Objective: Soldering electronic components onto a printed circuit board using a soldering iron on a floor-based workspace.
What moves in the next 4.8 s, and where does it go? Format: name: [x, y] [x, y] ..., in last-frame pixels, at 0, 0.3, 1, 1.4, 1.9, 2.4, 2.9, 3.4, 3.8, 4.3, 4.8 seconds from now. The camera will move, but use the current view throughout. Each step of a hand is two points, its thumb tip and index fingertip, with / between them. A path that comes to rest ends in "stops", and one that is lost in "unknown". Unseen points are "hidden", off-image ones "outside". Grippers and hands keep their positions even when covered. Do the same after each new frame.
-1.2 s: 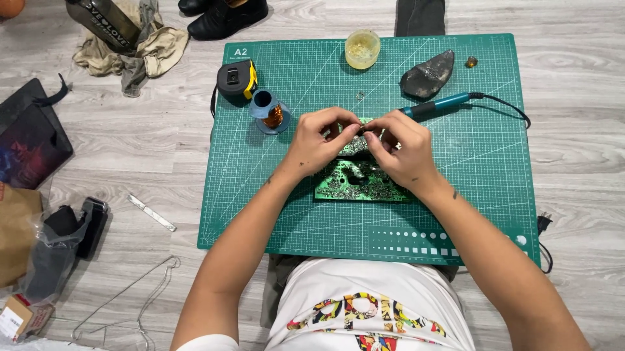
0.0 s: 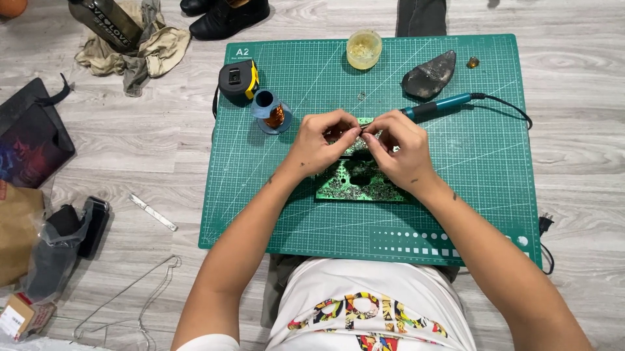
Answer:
left hand: [356, 130]/[359, 132] [352, 129]/[356, 129] [352, 138]/[357, 139] [342, 120]/[349, 121] [356, 131]/[363, 129] [345, 127]/[350, 127] [349, 131]/[353, 130] [344, 133]/[347, 132] [356, 141]/[361, 137] [360, 136]/[358, 138] [357, 130]/[358, 130]
right hand: [366, 129]/[367, 130] [366, 135]/[364, 135] [364, 137]/[357, 130] [367, 141]/[366, 133] [364, 130]/[364, 128] [388, 119]/[392, 120] [385, 122]/[384, 125] [410, 111]/[408, 107] [373, 138]/[372, 134] [371, 129]/[372, 133] [369, 132]/[371, 131]

